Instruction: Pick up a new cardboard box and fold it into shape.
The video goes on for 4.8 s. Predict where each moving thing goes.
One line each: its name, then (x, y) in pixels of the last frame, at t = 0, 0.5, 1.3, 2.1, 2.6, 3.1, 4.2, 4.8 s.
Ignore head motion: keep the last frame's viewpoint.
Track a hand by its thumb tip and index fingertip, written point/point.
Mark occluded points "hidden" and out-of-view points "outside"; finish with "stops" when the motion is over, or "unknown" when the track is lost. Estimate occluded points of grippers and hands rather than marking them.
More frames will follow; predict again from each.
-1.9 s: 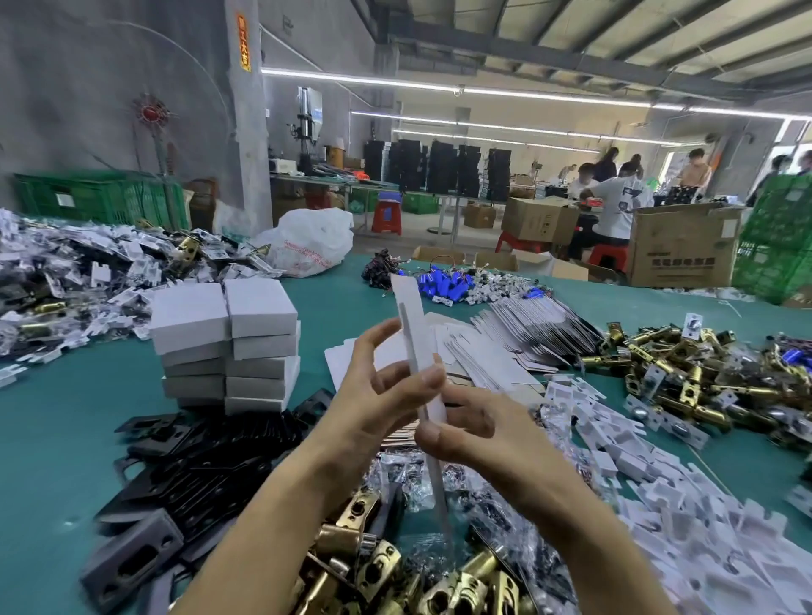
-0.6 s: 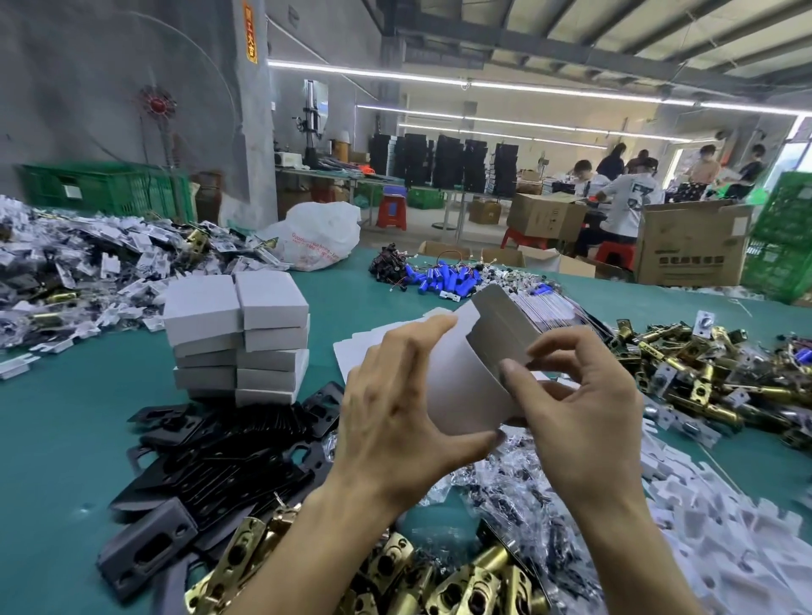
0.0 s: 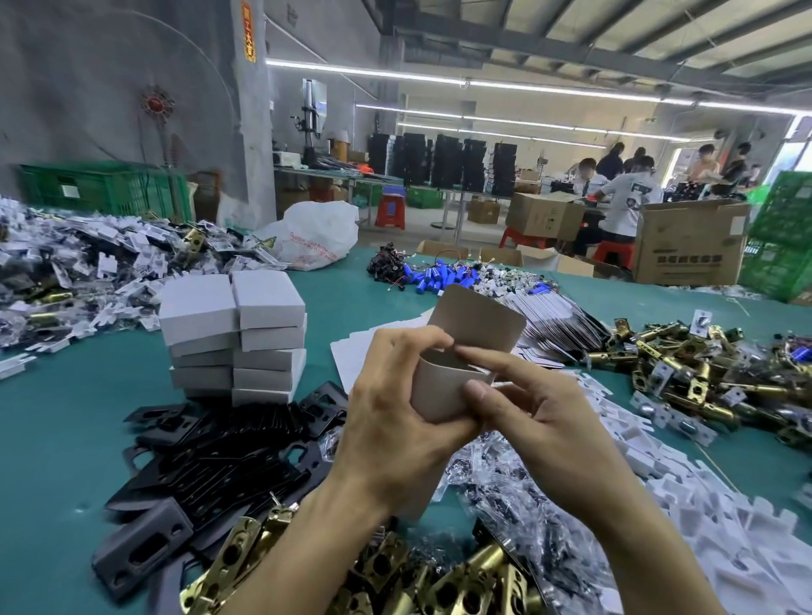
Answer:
white cardboard box: (447, 393) (440, 412) (450, 422) (461, 431) (463, 434) (438, 412) (446, 399) (433, 388)
left hand: (489, 405)/(456, 339) (485, 430)/(435, 388) (492, 453)/(445, 348) (500, 464)/(465, 365) (506, 465)/(466, 364) (480, 419)/(443, 347) (478, 427)/(455, 340) (467, 420)/(429, 329)
right hand: (468, 390)/(450, 351) (455, 399)/(441, 381) (455, 387)/(461, 381) (485, 398)/(480, 394) (498, 404)/(487, 402) (461, 402)/(462, 358) (480, 377)/(482, 373) (485, 396)/(468, 357)

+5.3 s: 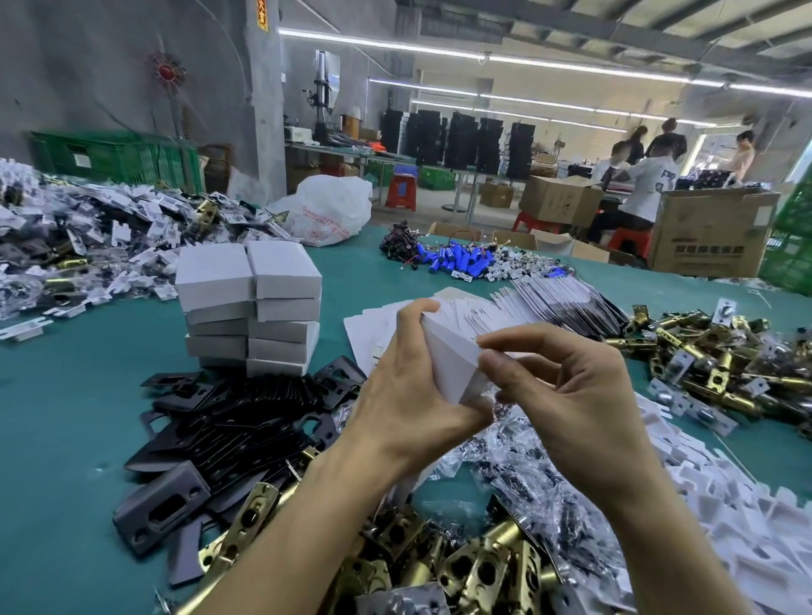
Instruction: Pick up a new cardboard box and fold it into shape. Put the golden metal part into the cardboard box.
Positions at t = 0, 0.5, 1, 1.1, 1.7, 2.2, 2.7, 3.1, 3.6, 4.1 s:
white cardboard box: (452, 368) (457, 367) (463, 379) (471, 365) (401, 342) (350, 299) (365, 281) (395, 332) (462, 418) (472, 426)
golden metal latch: hidden hidden hidden hidden hidden hidden hidden (499, 354) (586, 313) (542, 323)
left hand: (496, 400)/(447, 304) (502, 377)/(455, 316) (489, 386)/(458, 311) (512, 403)/(465, 302) (406, 288)/(451, 321) (387, 289)/(320, 282) (414, 283)/(347, 252) (427, 334)/(414, 297) (470, 448)/(498, 423) (489, 465)/(519, 429)
right hand: (480, 362)/(479, 348) (459, 377)/(463, 348) (464, 376)/(458, 352) (473, 367)/(473, 338) (434, 404)/(416, 362) (342, 487)/(350, 474) (369, 459)/(369, 413) (500, 366)/(510, 333) (563, 314)/(630, 239) (502, 340)/(569, 259)

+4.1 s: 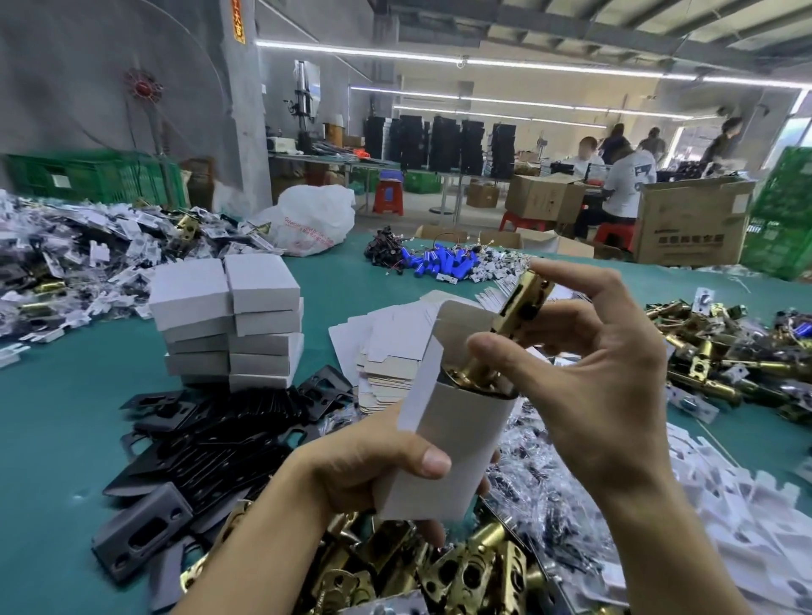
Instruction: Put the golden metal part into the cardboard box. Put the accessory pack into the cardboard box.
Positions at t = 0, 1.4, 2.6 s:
white cardboard box: (447, 431) (402, 345) (448, 386)
left hand: (460, 469)/(497, 430) (436, 398)/(431, 341) (475, 430)/(472, 388)
right hand: (470, 344)/(531, 261) (616, 434)/(602, 433) (474, 328)/(468, 283)

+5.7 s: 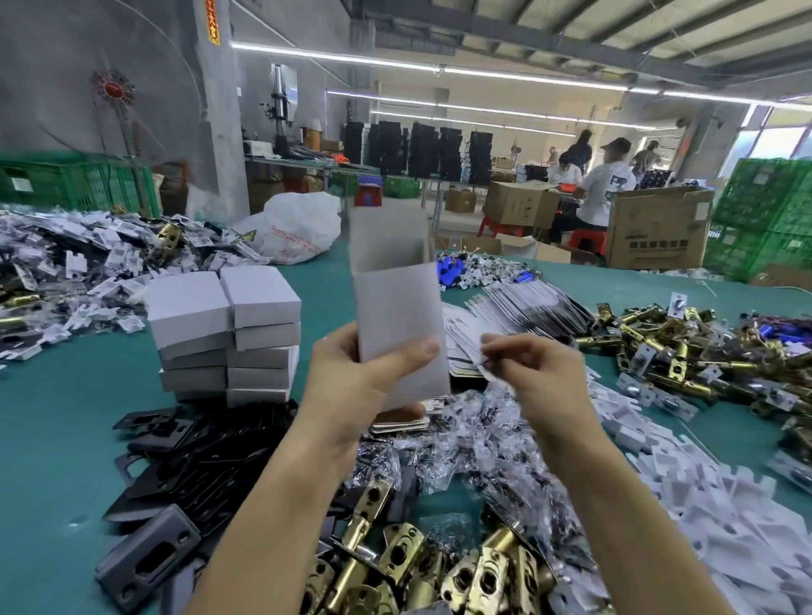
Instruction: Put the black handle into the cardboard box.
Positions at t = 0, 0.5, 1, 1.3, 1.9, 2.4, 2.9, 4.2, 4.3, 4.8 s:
white cardboard box: (400, 323) (440, 395) (458, 417) (453, 416) (458, 422) (464, 412) (461, 410) (471, 428) (467, 425) (466, 420)
black metal plate: (488, 365) (516, 371) (524, 349) (540, 378) (526, 355) (466, 375) hidden hidden hidden hidden
clear bag of screws: hidden hidden hidden hidden hidden hidden hidden (481, 377) (464, 381) hidden
left hand: (450, 354)/(425, 329) (479, 434)/(455, 402) (482, 468)/(474, 435) (477, 459)/(463, 428) (486, 479)/(471, 442) (488, 461)/(480, 425) (485, 457)/(471, 426) (499, 478)/(491, 444) (496, 471)/(488, 433) (490, 472)/(484, 440)
right hand: (484, 364)/(479, 349) (518, 371)/(522, 365) (534, 356)/(528, 341) (552, 368)/(536, 364) (539, 352)/(546, 313) (483, 357)/(475, 349) (547, 349)/(519, 347) (482, 372)/(499, 365) (472, 379)/(486, 379) (445, 425)/(457, 416)

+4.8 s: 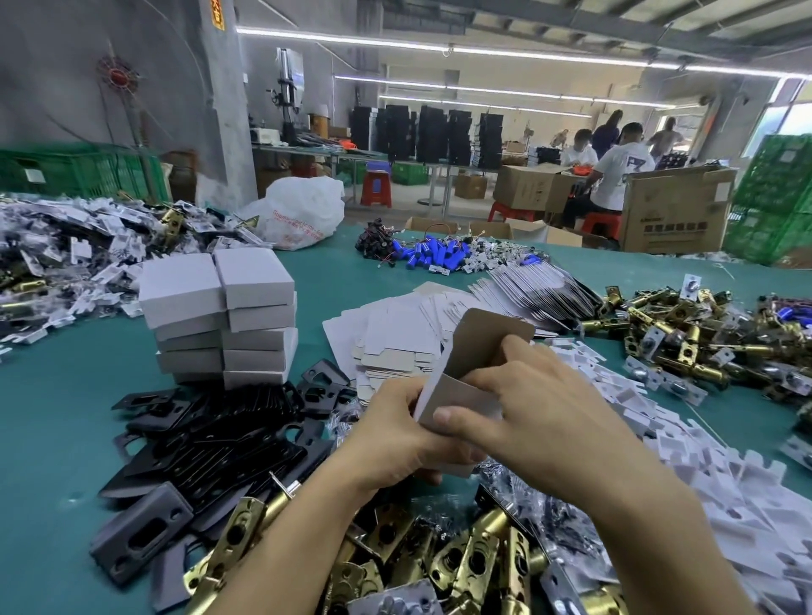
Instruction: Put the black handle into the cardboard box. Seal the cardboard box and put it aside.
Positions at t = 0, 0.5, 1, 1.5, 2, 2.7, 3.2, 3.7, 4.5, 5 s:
white cardboard box: (457, 399) (440, 389) (488, 421) (473, 432) (475, 437) (476, 441) (467, 441) (462, 439) (464, 439) (472, 440)
left hand: (481, 453)/(475, 421) (482, 428)/(468, 389) (483, 387)/(462, 316) (463, 382)/(472, 383) (472, 392)/(470, 364) (479, 394)/(437, 386) (471, 390)/(418, 371) (431, 353)/(444, 360) (443, 372)/(433, 369) (465, 390)/(454, 367)
right hand: (432, 404)/(448, 396) (469, 367)/(467, 327) (516, 394)/(496, 371) (486, 399)/(469, 375) (499, 362)/(484, 345) (487, 375)/(488, 356) (488, 369)/(473, 364) (470, 379)/(471, 366) (470, 377)/(471, 370) (480, 376)/(479, 370)

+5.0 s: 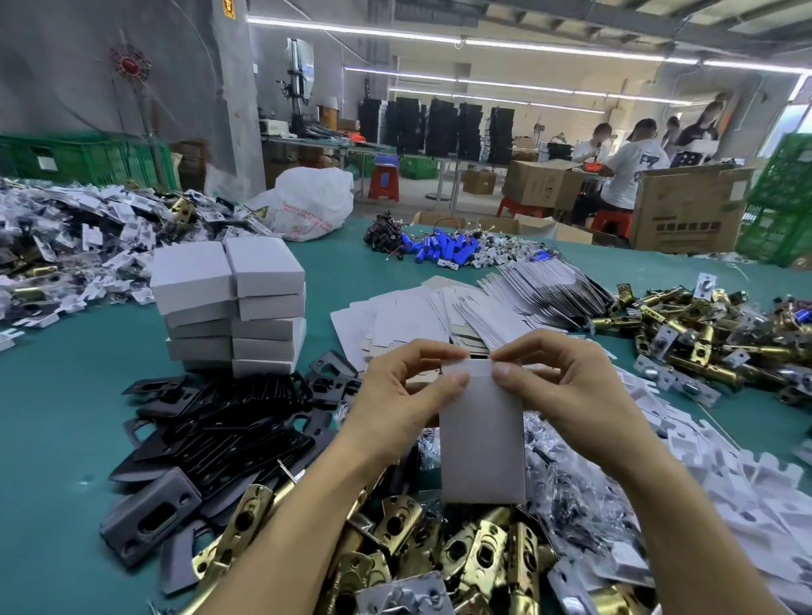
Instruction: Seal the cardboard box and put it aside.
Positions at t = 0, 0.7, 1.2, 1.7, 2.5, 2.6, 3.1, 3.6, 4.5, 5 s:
white cardboard box: (482, 434) (487, 428) (461, 388) (465, 387) (458, 378) (454, 378) (490, 350) (450, 331) (454, 327) (214, 234)
left hand: (476, 384)/(465, 360) (496, 436)/(486, 349) (506, 444)/(460, 328) (484, 449)/(466, 317) (480, 429)/(457, 315) (494, 428)/(453, 310) (486, 375)/(471, 383) (398, 301)/(423, 338) (431, 313)/(441, 362) (209, 218)/(235, 259)
right hand: (491, 370)/(490, 364) (493, 369)/(492, 365) (486, 339)/(489, 335) (478, 345)/(478, 341) (458, 371)/(459, 325) (459, 366)/(465, 329) (537, 326)/(536, 303) (490, 328)/(502, 307) (506, 324)/(506, 289) (432, 374)/(421, 357)

